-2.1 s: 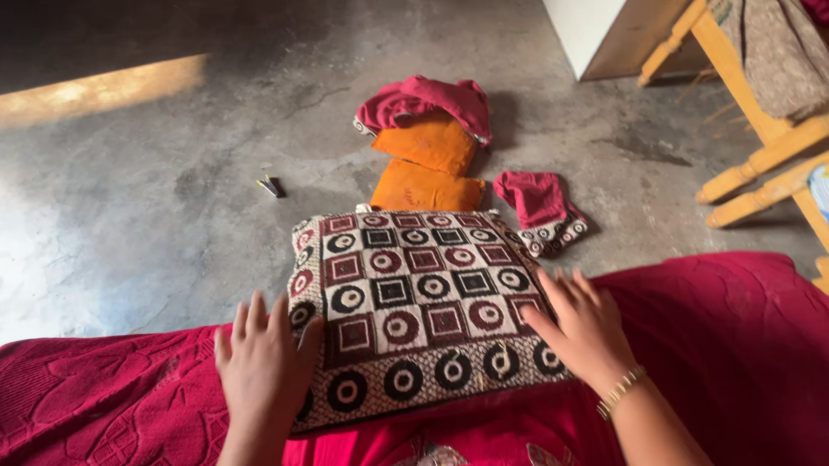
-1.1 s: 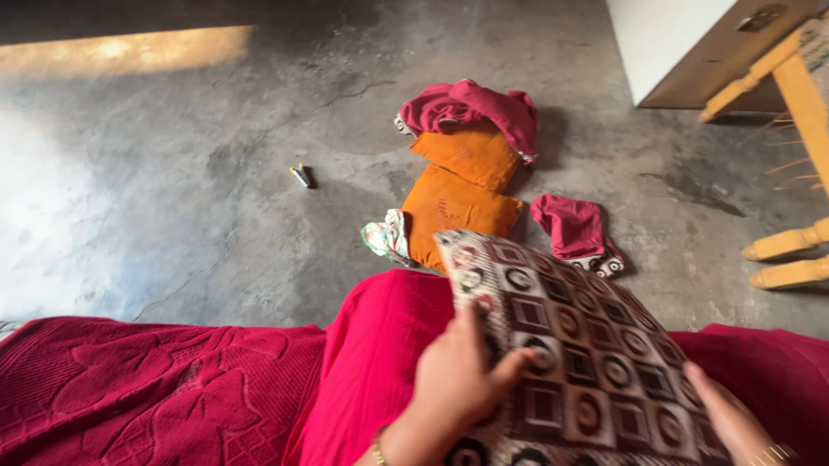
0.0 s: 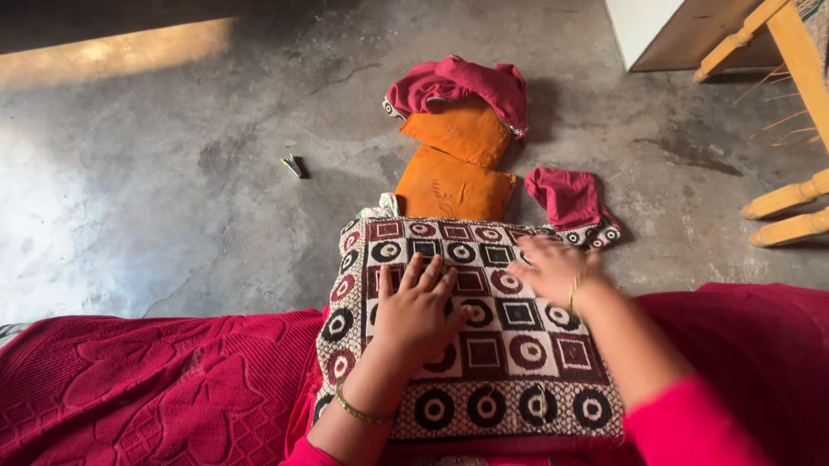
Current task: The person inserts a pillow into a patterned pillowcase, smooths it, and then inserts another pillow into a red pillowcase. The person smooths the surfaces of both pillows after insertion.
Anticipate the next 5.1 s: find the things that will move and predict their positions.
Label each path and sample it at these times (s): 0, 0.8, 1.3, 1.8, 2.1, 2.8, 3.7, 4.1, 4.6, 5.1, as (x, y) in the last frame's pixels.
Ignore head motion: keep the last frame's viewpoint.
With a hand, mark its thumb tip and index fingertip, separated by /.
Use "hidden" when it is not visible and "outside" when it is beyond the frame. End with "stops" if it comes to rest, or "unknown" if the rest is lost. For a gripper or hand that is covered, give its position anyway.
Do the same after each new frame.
geometric patterned cushion: (469, 324) (477, 327) (553, 302) (819, 433) (819, 435) outside hidden hidden hidden hidden
orange embroidered pillow: (453, 190) (453, 190) (453, 190) (453, 190) (453, 190) (453, 190) (453, 190) (499, 222) (527, 280) (594, 354)
small white floral cloth: (381, 207) (381, 207) (381, 207) (381, 207) (381, 207) (381, 207) (381, 207) (381, 207) (388, 328) (416, 332)
left hand: (469, 310)/(448, 267) (397, 283)/(362, 260) (445, 244)/(430, 201) (681, 410)/(714, 364) (654, 418)/(704, 379) (616, 301)/(605, 274) (548, 360)/(549, 353) (556, 384)/(559, 382) (434, 325)/(450, 324) (417, 288)/(425, 291)
right hand: (501, 274)/(516, 244) (571, 290)/(566, 276) (642, 342)/(623, 313) outside (727, 434)/(780, 430) (797, 457)/outside (546, 269)/(579, 288) (514, 278)/(505, 284) (599, 272)/(584, 262) (686, 369)/(650, 343)

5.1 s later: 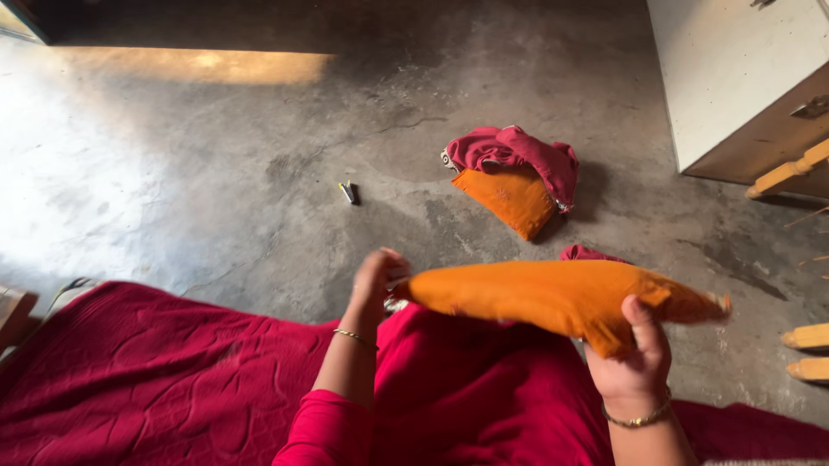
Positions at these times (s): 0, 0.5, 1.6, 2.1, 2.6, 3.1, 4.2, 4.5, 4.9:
orange embroidered pillow: (557, 298) (491, 337) (393, 365) (407, 307) (401, 301) (389, 309) (397, 320) (407, 324) (393, 339)
small white floral cloth: (392, 298) (278, 269) stops
left hand: (388, 254)/(397, 256) (344, 368)/(343, 358) (311, 324)/(265, 292) (422, 314)/(393, 264) (424, 310)/(396, 265) (436, 315)/(404, 270) (429, 252)/(419, 216) (352, 247)/(335, 226) (402, 291)/(382, 250)
right hand: (634, 298)/(603, 279) (632, 354)/(613, 331) (511, 310)/(531, 260) (491, 264)/(506, 224) (431, 221)/(441, 200) (407, 266)/(407, 229) (417, 271)/(415, 239) stops

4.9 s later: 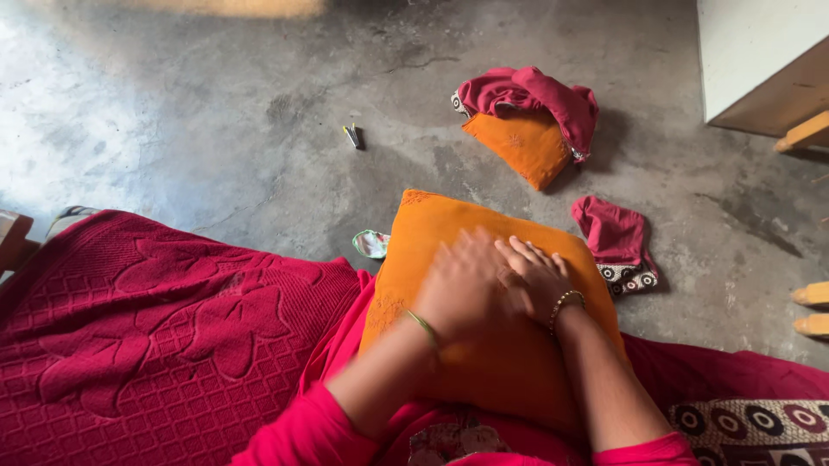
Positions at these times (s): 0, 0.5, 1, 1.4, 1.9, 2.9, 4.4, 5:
orange embroidered pillow: (486, 311) (487, 291) (501, 287) (495, 290) (493, 288) (506, 293) (514, 284) (529, 297)
left hand: (490, 278)/(486, 233) (420, 257)/(406, 227) (468, 275)/(455, 236) (473, 275)/(458, 234) (472, 273)/(456, 233) (435, 197)/(411, 201) (482, 329)/(473, 258) (439, 330)/(441, 267)
right hand: (505, 266)/(500, 238) (554, 270)/(563, 239) (480, 343)/(497, 289) (603, 318)/(632, 289) (590, 323)/(603, 288) (637, 340)/(632, 357) (553, 343)/(588, 287) (594, 378)/(623, 318)

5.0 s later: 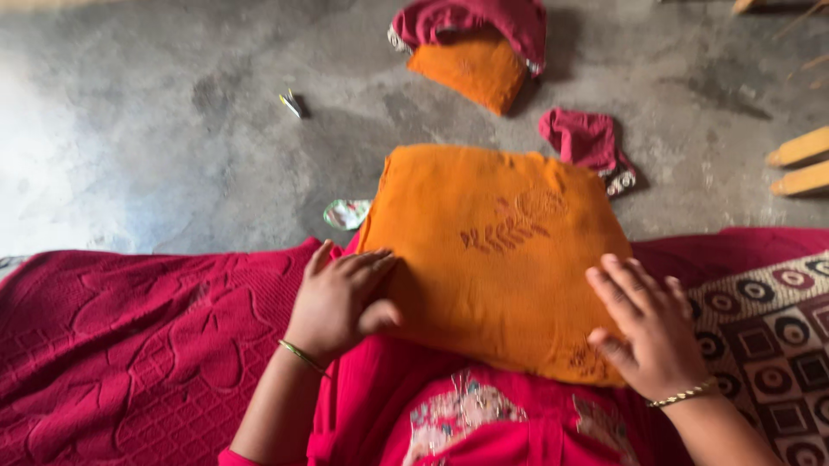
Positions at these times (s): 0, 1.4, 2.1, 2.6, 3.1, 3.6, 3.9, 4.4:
orange embroidered pillow: (492, 259) (453, 263) (471, 260) (468, 262) (490, 269) (503, 74) (477, 260) (462, 256)
left hand: (408, 313)/(398, 249) (488, 352)/(480, 348) (403, 201)/(385, 180) (486, 258)/(469, 219) (414, 214)/(376, 193) (326, 171)/(331, 157) (359, 205)/(373, 179) (443, 250)/(433, 213)
right hand: (572, 324)/(588, 258) (479, 161)/(477, 158) (552, 231)/(560, 192) (464, 319)/(476, 265) (601, 238)/(586, 238) (555, 251)/(574, 238) (443, 387)/(442, 367) (498, 261)/(509, 212)

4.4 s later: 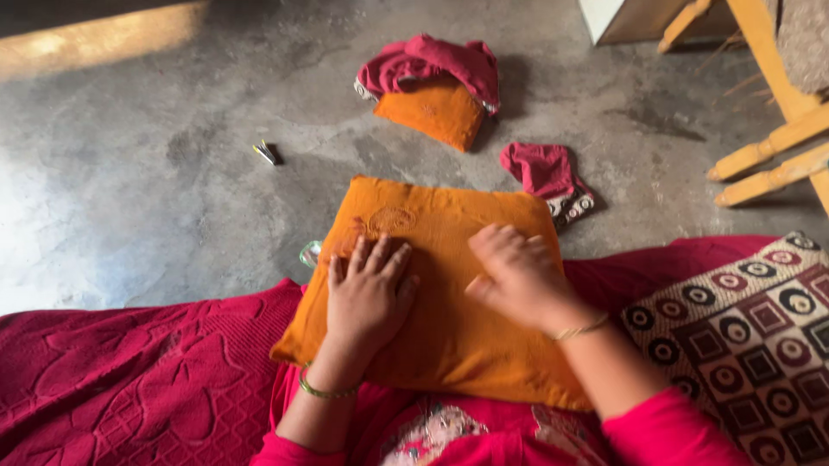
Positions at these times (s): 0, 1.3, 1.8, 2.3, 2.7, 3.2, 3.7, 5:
orange embroidered pillow: (434, 285) (448, 288) (436, 296) (466, 270) (466, 242) (432, 240) (451, 279) (442, 283)
left hand: (415, 281)/(404, 246) (332, 287)/(313, 244) (384, 290)/(353, 261) (351, 245)/(311, 242) (284, 69)/(310, 82) (271, 140)/(307, 155) (333, 234)/(333, 252) (436, 296)/(413, 250)
right hand: (469, 288)/(476, 240) (478, 209)/(489, 194) (454, 205)/(455, 206) (549, 160)/(556, 150) (685, 147)/(668, 122) (617, 136)/(564, 132) (543, 210)/(552, 215) (523, 283)/(541, 243)

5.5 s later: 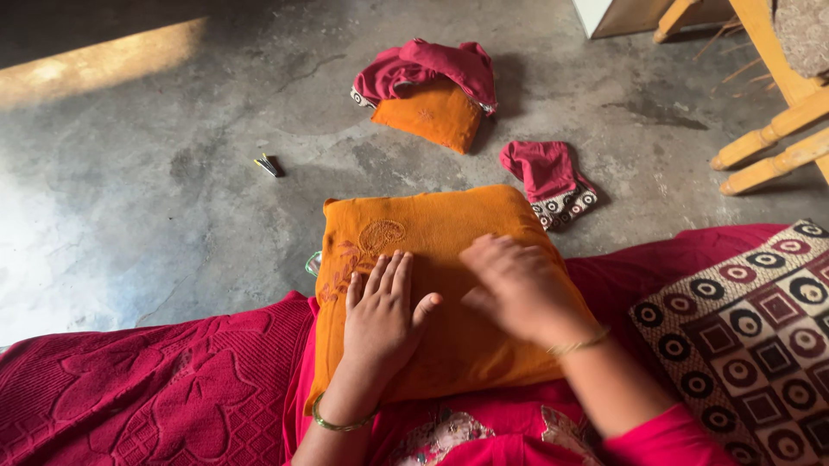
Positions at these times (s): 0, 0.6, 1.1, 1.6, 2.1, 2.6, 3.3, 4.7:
orange embroidered pillow: (440, 291) (427, 293) (427, 298) (426, 289) (407, 286) (453, 271) (436, 278) (459, 305)
left hand: (436, 294)/(400, 251) (305, 294)/(302, 267) (363, 335)/(317, 314) (359, 390)/(343, 361) (302, 306)/(275, 283) (419, 238)/(408, 215) (406, 232)/(397, 207) (358, 341)/(340, 356)
right hand: (473, 300)/(474, 260) (409, 305)/(393, 262) (371, 236)/(365, 213) (341, 197)/(355, 196) (341, 277)/(326, 255) (373, 405)/(361, 394) (543, 249)/(563, 213) (445, 331)/(431, 281)

